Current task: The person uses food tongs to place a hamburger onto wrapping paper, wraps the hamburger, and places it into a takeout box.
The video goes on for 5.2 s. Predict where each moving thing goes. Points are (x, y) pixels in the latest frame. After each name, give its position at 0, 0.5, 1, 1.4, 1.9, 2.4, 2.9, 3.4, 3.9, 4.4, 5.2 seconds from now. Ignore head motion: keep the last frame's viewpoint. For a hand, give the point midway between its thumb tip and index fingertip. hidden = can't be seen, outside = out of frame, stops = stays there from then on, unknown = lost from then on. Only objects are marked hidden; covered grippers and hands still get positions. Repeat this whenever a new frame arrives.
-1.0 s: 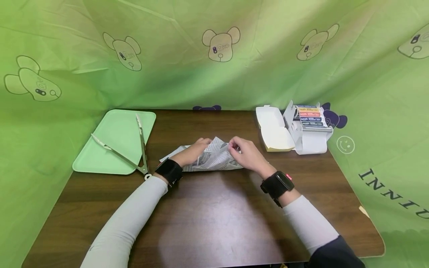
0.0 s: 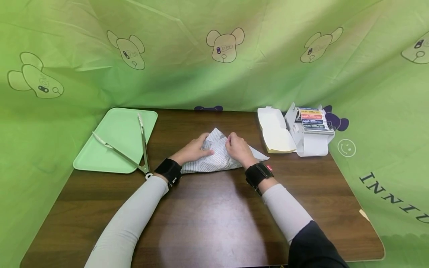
printed wrapping paper with hamburger: (217, 153) (218, 156) (219, 158) (219, 158) (218, 159) (218, 158) (219, 159) (219, 159) (220, 159) (223, 160) (225, 159)
left hand: (211, 142) (215, 148) (216, 150) (217, 159) (218, 159) (218, 160) (217, 160) (214, 162) (218, 161) (221, 160) (221, 160)
right hand: (229, 142) (229, 143) (225, 146) (222, 148) (221, 150) (221, 149) (224, 161) (224, 161) (225, 161) (236, 157) (262, 160)

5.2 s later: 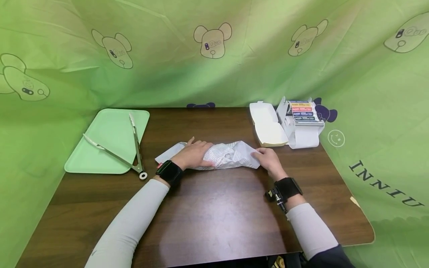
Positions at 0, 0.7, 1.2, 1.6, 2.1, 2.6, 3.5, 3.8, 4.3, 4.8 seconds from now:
printed wrapping paper with hamburger: (219, 156) (218, 155) (211, 156) (211, 155) (212, 155) (210, 156) (210, 157) (209, 158) (204, 166) (208, 169)
right hand: (255, 154) (245, 138) (216, 138) (217, 140) (217, 148) (215, 147) (214, 150) (214, 150) (213, 153) (214, 155)

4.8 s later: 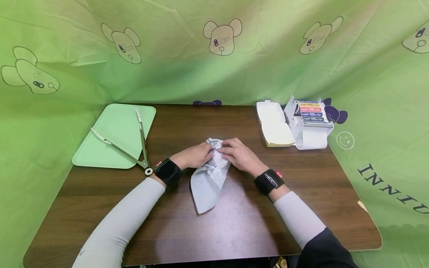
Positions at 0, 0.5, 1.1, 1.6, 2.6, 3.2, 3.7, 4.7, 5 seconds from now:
printed wrapping paper with hamburger: (214, 167) (218, 169) (221, 169) (221, 168) (221, 168) (222, 168) (220, 167) (223, 155) (221, 154)
left hand: (212, 154) (210, 155) (210, 158) (211, 157) (214, 154) (214, 176) (218, 202) (218, 151) (217, 145)

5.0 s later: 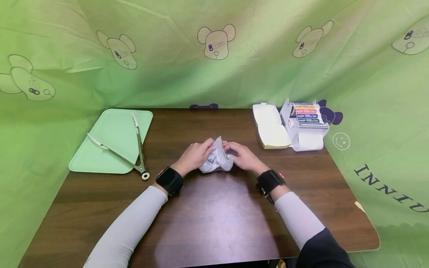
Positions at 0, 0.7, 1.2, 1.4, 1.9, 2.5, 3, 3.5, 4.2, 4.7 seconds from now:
left hand: (213, 148) (214, 145) (212, 146) (213, 146) (215, 149) (216, 151) (216, 154) (215, 156) (217, 160) (218, 161)
right hand: (226, 155) (235, 155) (230, 156) (231, 159) (233, 154) (227, 154) stops

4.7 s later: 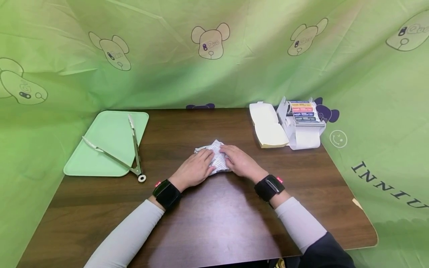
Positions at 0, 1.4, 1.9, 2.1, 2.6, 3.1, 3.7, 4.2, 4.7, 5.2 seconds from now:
blue label sticker: hidden hidden hidden hidden hidden (308, 124) (308, 124) (308, 124) (309, 125) (292, 124)
right hand: (223, 156) (324, 137) (325, 141) (321, 143) (321, 143) (323, 147) (321, 151) (322, 146) (328, 127) unknown

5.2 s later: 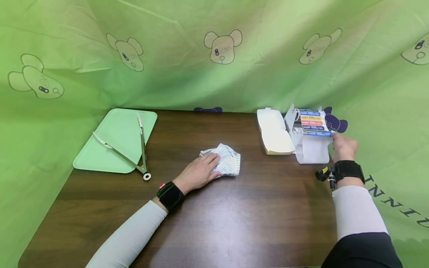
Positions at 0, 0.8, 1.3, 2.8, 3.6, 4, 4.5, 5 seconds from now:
blue label sticker: (300, 132) (267, 129) (227, 140) (221, 147) stops

